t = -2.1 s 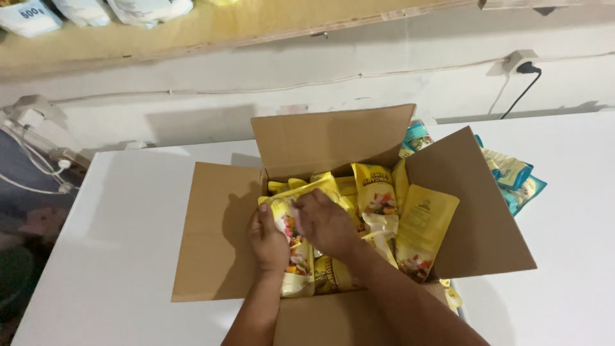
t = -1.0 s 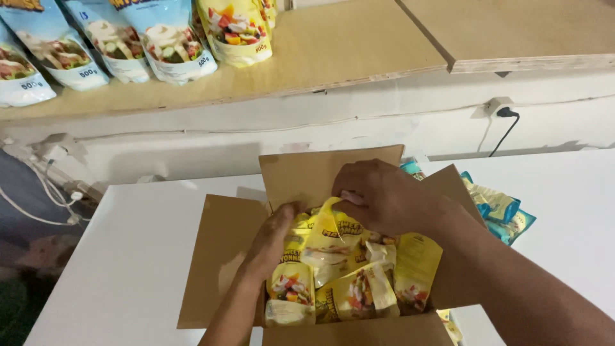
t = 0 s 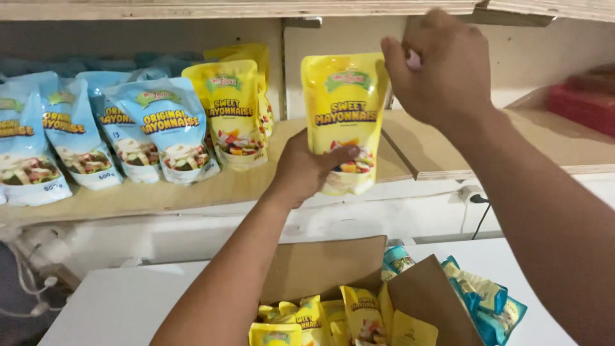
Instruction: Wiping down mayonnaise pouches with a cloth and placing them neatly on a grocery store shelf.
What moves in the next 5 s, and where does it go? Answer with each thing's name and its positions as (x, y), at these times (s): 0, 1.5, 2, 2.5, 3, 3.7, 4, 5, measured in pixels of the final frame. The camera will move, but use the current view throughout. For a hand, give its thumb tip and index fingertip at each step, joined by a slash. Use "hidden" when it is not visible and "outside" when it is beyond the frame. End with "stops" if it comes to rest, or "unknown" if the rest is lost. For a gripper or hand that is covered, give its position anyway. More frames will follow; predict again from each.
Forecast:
pink cloth: (413, 61) (306, 108) (303, 108) hidden hidden (376, 312) (375, 290) (293, 331)
yellow sweet mayonnaise pouch: (344, 123) (291, 75) (288, 74) (289, 81) (289, 81) hidden hidden hidden
yellow sweet mayonnaise pouch: (364, 317) (364, 317) (364, 317) (364, 317) (364, 317) (356, 316) (340, 317) (329, 312)
left hand: (358, 153)/(352, 136) (322, 187)/(312, 154) (324, 187)/(313, 153) (327, 194)/(315, 161) (345, 331)/(321, 302) (360, 343)/(333, 305) (336, 330)/(311, 320) (294, 325)/(298, 323)
right hand: (385, 62)/(413, 77) (296, 92)/(300, 94) (294, 92)/(297, 92) (300, 109)/(316, 122) (340, 273)/(348, 264) (358, 309)/(361, 307) (365, 292)/(363, 285) (295, 330)/(293, 311)

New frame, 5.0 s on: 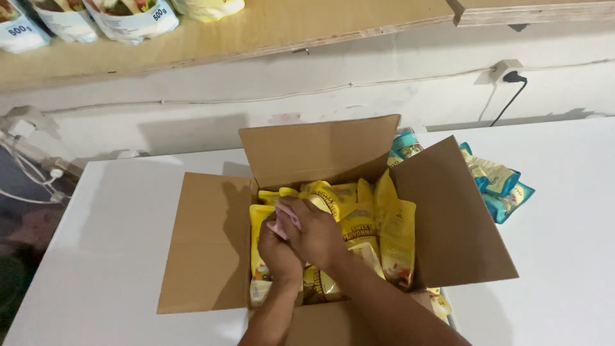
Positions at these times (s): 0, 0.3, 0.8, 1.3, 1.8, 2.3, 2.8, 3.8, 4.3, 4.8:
pink cloth: (283, 220) (304, 219) (334, 216) (301, 208) (328, 205) (349, 202) (344, 201) hidden hidden (325, 199)
yellow sweet mayonnaise pouch: (322, 204) (303, 216) (302, 212) (337, 214) (312, 224) (308, 222) (306, 219) (311, 216) (302, 231) (298, 229)
left hand: (286, 215)/(290, 213) (276, 211)/(274, 213) (266, 209)/(273, 213) (290, 208)/(295, 215) (280, 209)/(285, 218) (266, 210)/(276, 216) (261, 210)/(272, 221) (285, 207)/(279, 211) (274, 216)/(277, 221) (266, 213)/(269, 223)
right hand: (285, 219)/(284, 202) (332, 191)/(332, 190) (338, 197)/(343, 199) (299, 208)/(310, 200) (334, 191)/(331, 186) (341, 199)/(351, 191) (343, 204)/(345, 201) (348, 187)/(356, 178) (328, 208)/(334, 208) (335, 213)/(328, 198)

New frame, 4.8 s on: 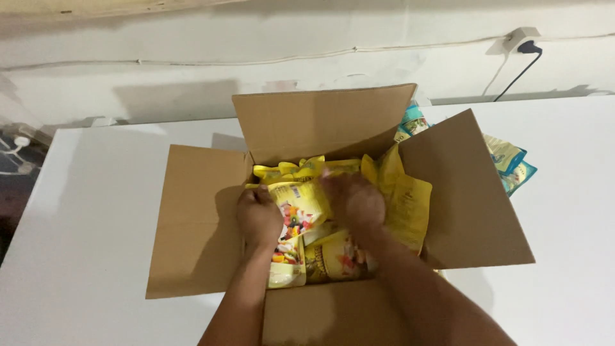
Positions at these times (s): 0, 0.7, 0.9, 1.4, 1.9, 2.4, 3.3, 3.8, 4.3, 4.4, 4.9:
pink cloth: (327, 173) (368, 206) (374, 205) (372, 192) (389, 251) (432, 101) outside outside outside outside (377, 21)
yellow sweet mayonnaise pouch: (300, 205) (317, 203) (328, 196) (324, 186) (356, 173) outside outside outside outside outside outside
left hand: (263, 186)/(266, 198) (284, 186)/(267, 197) (338, 225)/(306, 174) (324, 180)/(325, 168) (348, 117)/(352, 118) outside outside outside outside outside (335, 10)/outside
right hand: (337, 188)/(329, 172) (356, 187)/(352, 186) (366, 174)/(362, 182) (375, 187)/(370, 183) (354, 211)/(349, 210) (374, 16)/(378, 23) outside outside outside outside (366, 9)/outside

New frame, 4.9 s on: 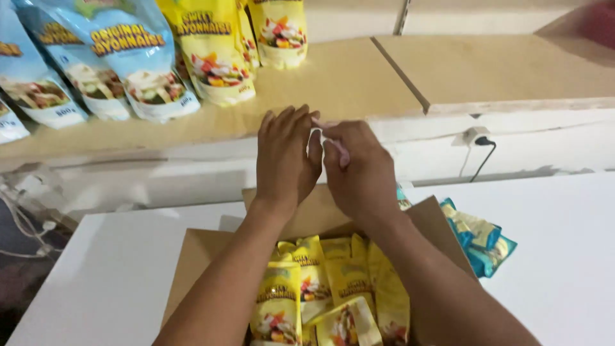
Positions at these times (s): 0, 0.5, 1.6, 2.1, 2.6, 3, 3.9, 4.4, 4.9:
pink cloth: (339, 151) hidden (307, 331) (354, 243) (343, 244) (304, 248) (306, 241) (300, 250) (294, 258)
yellow sweet mayonnaise pouch: (344, 325) (338, 331) (338, 271) (326, 268) (309, 265) (301, 270) (293, 271) (299, 271) (294, 277)
left hand: (314, 138)/(313, 113) (337, 280)/(324, 284) (310, 281)/(296, 310) (309, 251)/(296, 259) (280, 257)/(276, 263) (281, 255)/(282, 260) (266, 262)/(264, 257) (264, 264)/(263, 264) (263, 266)/(270, 271)
right hand: (331, 144)/(324, 129) (344, 285)/(353, 280) (314, 317)/(308, 315) (329, 267)/(341, 247) (346, 254)/(344, 243) (312, 258)/(311, 242) (310, 251)/(314, 238) (335, 249)/(336, 234) (300, 256)/(304, 247)

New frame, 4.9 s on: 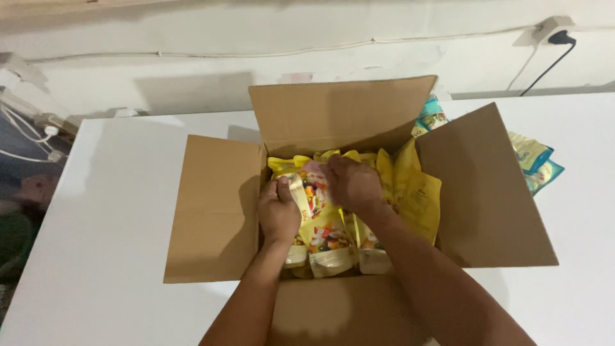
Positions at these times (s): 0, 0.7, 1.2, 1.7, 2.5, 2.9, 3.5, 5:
pink cloth: (316, 172) (368, 160) (378, 118) (342, 160) (349, 151) (357, 163) (370, 183) outside
yellow sweet mayonnaise pouch: (317, 190) (324, 184) (332, 198) (321, 192) (324, 196) (329, 191) (351, 174) outside
left hand: (283, 178)/(290, 184) (303, 217)/(298, 202) (293, 171)/(288, 181) (293, 182)/(297, 194) (291, 180)/(295, 187) (290, 180)/(292, 184) (358, 203)/(331, 158) outside
right hand: (323, 170)/(328, 162) (371, 177)/(368, 165) (365, 153)/(378, 132) (348, 174)/(345, 166) (339, 173)/(341, 161) (366, 183)/(365, 158) (372, 162)/(380, 140) outside

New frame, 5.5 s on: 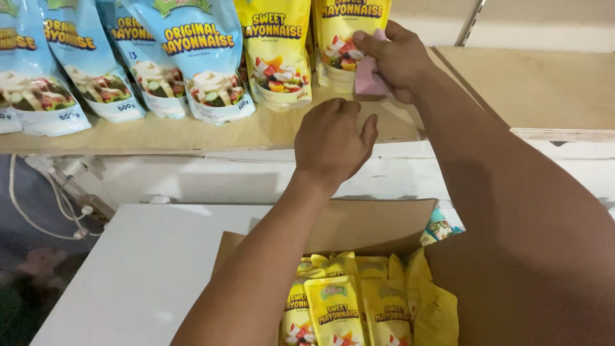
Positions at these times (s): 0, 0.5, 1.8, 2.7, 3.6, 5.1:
pink cloth: (370, 75) (359, 69) (354, 306) (379, 335) (339, 299) (385, 301)
yellow sweet mayonnaise pouch: (348, 34) (337, 42) (347, 80) (347, 80) hidden hidden
yellow sweet mayonnaise pouch: (335, 315) (335, 315) (335, 315) (358, 308) (359, 272) (340, 280)
left hand: (374, 118)/(354, 115) (372, 119)/(354, 123) (355, 312)/(329, 273) (373, 279)/(370, 273) (316, 276)/(313, 283) (324, 314)/(315, 299)
right hand: (358, 34)/(358, 34) (353, 39)/(359, 25) (357, 309)/(356, 299) (383, 296)/(384, 275) (354, 299)/(345, 283) (378, 274)/(381, 255)

